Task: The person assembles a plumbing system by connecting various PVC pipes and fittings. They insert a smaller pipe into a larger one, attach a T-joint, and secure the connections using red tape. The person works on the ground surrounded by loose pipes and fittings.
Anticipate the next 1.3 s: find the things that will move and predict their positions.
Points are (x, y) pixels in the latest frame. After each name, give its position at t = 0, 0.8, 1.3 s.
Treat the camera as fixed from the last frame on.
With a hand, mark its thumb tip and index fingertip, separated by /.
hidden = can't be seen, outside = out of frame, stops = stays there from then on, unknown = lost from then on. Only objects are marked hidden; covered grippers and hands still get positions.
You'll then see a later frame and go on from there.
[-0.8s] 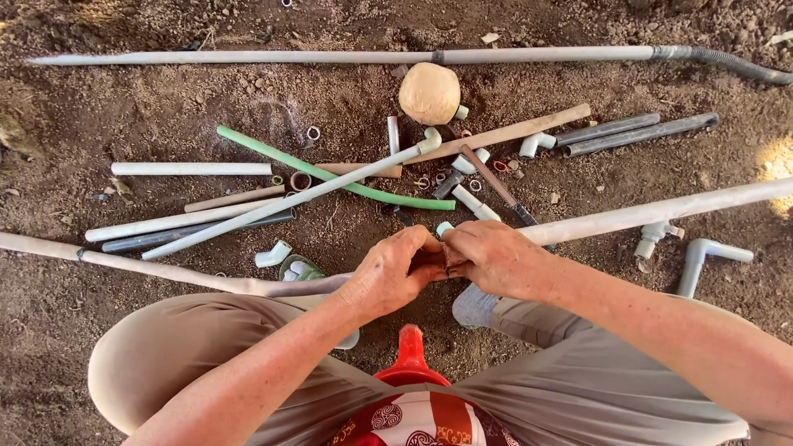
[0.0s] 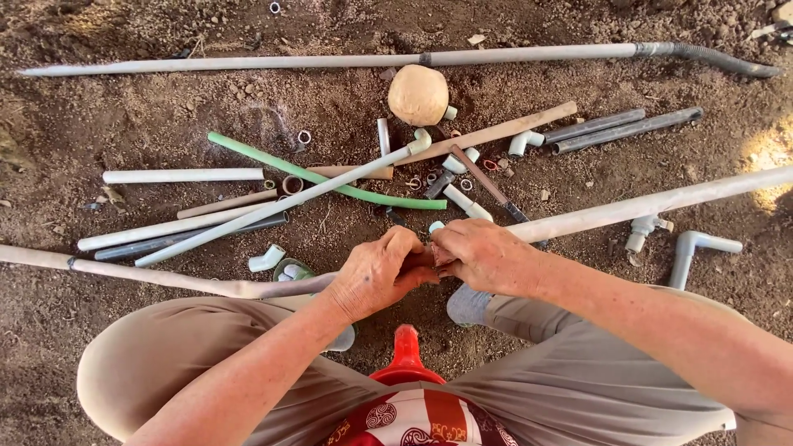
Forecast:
left hand: (429, 273)/(417, 250) (403, 281)/(399, 245) (402, 257)/(399, 259)
right hand: (441, 269)/(438, 247) (454, 261)/(450, 236) (460, 266)/(457, 251)

